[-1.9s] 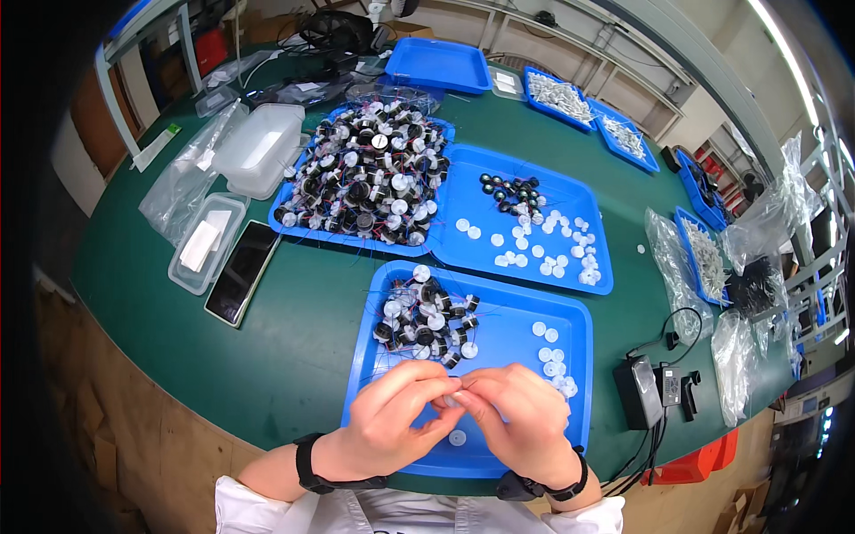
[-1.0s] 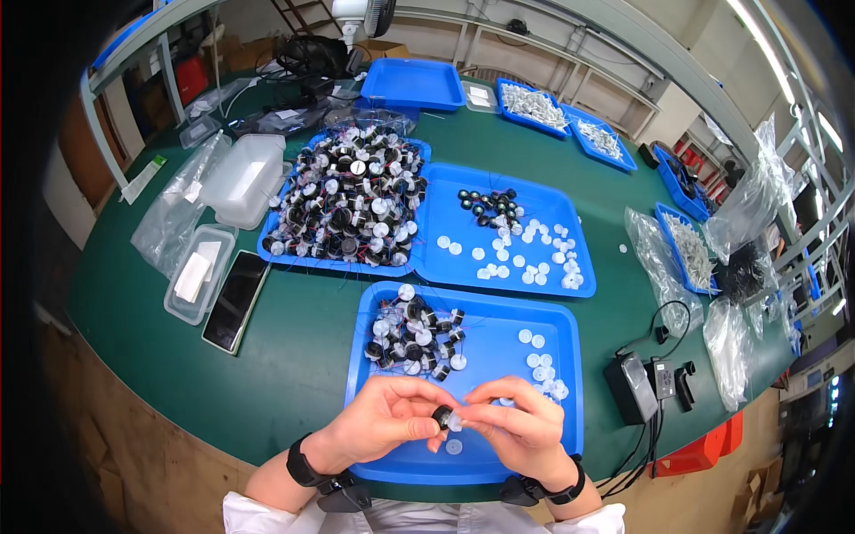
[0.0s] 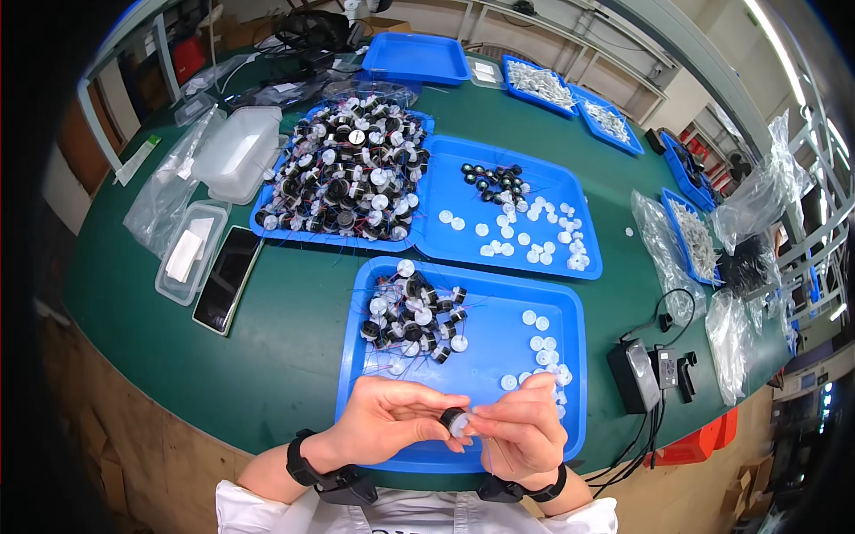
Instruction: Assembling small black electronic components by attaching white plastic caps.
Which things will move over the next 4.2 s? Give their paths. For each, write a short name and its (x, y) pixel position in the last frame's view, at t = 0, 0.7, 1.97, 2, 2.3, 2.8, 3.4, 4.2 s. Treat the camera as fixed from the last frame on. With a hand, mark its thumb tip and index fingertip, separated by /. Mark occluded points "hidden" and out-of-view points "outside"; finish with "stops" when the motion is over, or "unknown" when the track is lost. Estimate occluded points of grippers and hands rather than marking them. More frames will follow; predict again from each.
black cylindrical component with wires: (450, 418) (454, 422) (471, 427) (473, 426) (454, 428) (448, 429) (447, 429) hidden
white plastic cap: (460, 425) (459, 431) (474, 436) (477, 435) (456, 437) (452, 437) (450, 436) hidden
left hand: (440, 429)/(461, 400) (440, 431)/(442, 381) (442, 439)/(437, 413) (443, 442)/(441, 415) (447, 436)/(460, 388) (443, 432)/(458, 385) (439, 432)/(457, 389) (385, 334)/(372, 303)
right hand: (473, 419)/(473, 419) (446, 438)/(447, 405) (448, 444)/(455, 415) (450, 444)/(457, 417) (444, 436)/(454, 413) (444, 445)/(446, 412) (433, 450)/(439, 417) (495, 416)/(499, 398)

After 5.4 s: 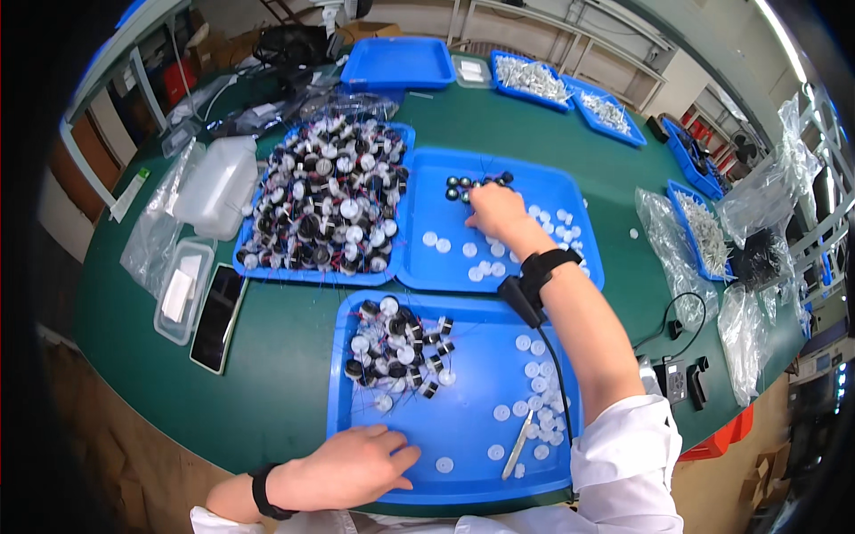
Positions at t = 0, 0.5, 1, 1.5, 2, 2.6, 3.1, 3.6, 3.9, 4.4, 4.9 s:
black cylindrical component with wires: hidden hidden (509, 193) (507, 425) (446, 466) (443, 452) (442, 441) (445, 457) hidden hidden hidden
white plastic cap: (445, 465) (434, 434) (420, 391) (418, 417) (391, 436) hidden hidden hidden hidden (401, 442) (408, 446)
left hand: (406, 482)/(406, 462) (437, 474)/(448, 462) (422, 396)/(430, 379) (413, 414)/(428, 402) (386, 415)/(412, 430) (417, 457)/(428, 474) (416, 458)/(421, 451) (420, 457)/(423, 452) (413, 451)/(425, 443) (387, 443)/(420, 425) (386, 446)/(417, 430)
right hand: (472, 221)/(479, 210) (478, 236)/(485, 220) (502, 208)/(510, 187) (497, 446)/(493, 409) (448, 480)/(443, 453) (430, 477)/(422, 457) (430, 458)/(435, 430) (436, 467)/(433, 452) (445, 452)/(440, 441) (459, 456)/(460, 454) (461, 459)/(461, 457)

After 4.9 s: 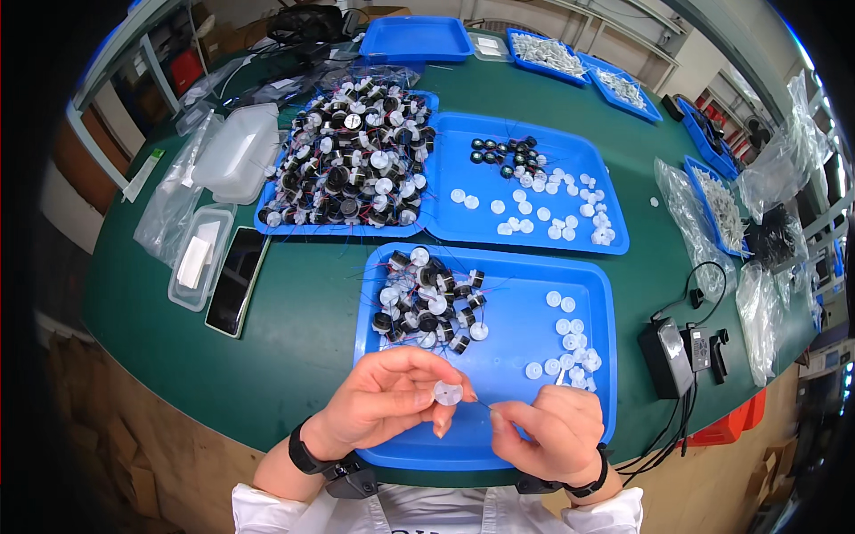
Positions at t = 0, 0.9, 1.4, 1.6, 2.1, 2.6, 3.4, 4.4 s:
left hand: (424, 394)/(457, 376) (433, 387)/(459, 360) (435, 396)/(464, 378) (438, 395)/(466, 378) (446, 399)/(468, 378) (443, 395)/(466, 383) (441, 403)/(465, 382) (433, 396)/(456, 378)
right hand: (501, 411)/(504, 405) (493, 409)/(495, 404) (492, 407)/(493, 403) (492, 408)/(494, 404) (489, 409)/(493, 404) (485, 404)/(488, 397) (481, 405)/(485, 400) (469, 417)/(475, 401)

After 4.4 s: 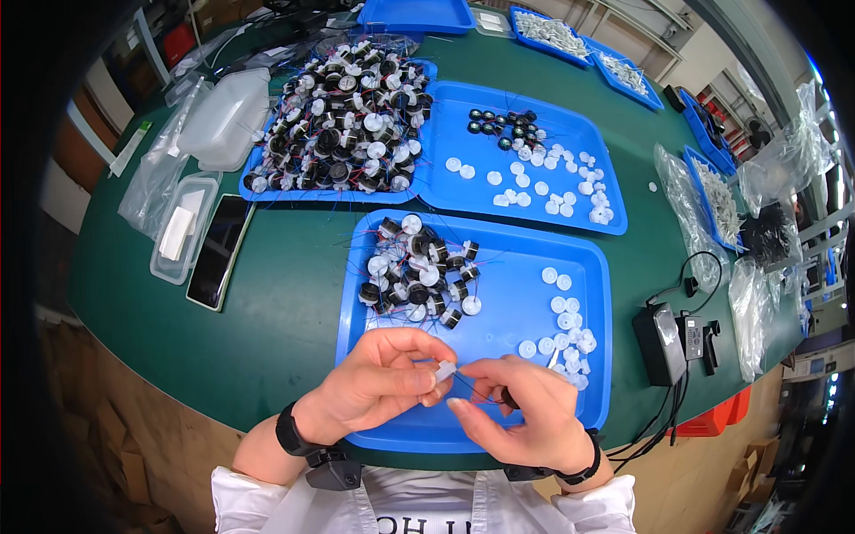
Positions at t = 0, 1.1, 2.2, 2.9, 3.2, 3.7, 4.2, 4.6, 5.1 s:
black cylindrical component with wires: (510, 396) hidden (491, 386) (483, 391) (483, 380) (480, 385) (477, 381) (475, 377) (458, 389)
white plastic cap: (445, 371) (449, 369) (445, 359) (448, 363) (439, 357) (449, 364) (462, 386) (490, 384) (470, 396)
left hand: (425, 374)/(449, 355) (429, 372)/(453, 352) (428, 362)/(446, 340) (431, 367)/(449, 345) (421, 366)/(439, 341) (433, 371)/(450, 346) (466, 396)/(466, 366) (487, 401)/(477, 357) (454, 406)/(470, 372)
right hand: (462, 398)/(470, 380) (471, 384)/(472, 375) (470, 373)/(475, 359) (467, 371)/(474, 362) (459, 381)/(469, 358) (465, 376)/(470, 362) (469, 388)/(486, 368) (503, 366)/(517, 365) (477, 393)/(490, 381)

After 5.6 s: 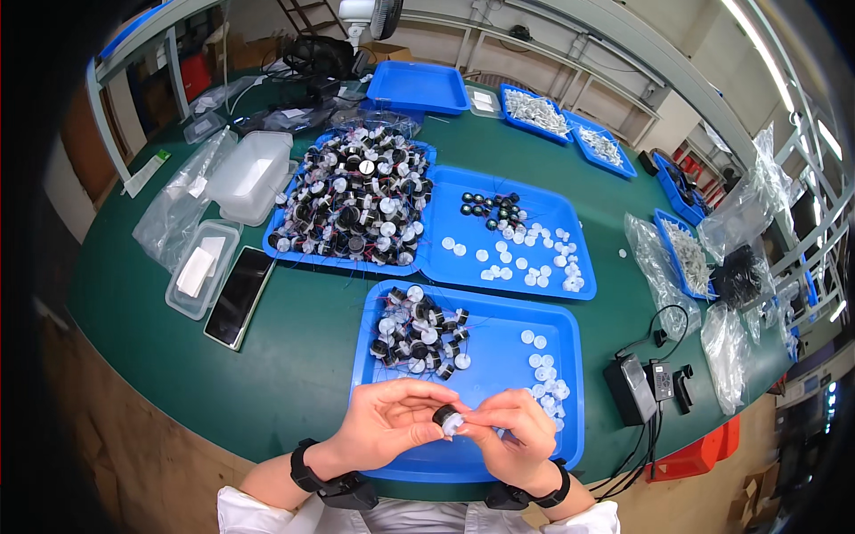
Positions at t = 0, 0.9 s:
black cylindrical component with wires: (445, 415) (447, 434)
white plastic cap: (453, 423) (453, 441)
left hand: (441, 434)/(450, 394) (440, 452)/(456, 418)
right hand: (455, 427)/(470, 415) (471, 438)/(468, 430)

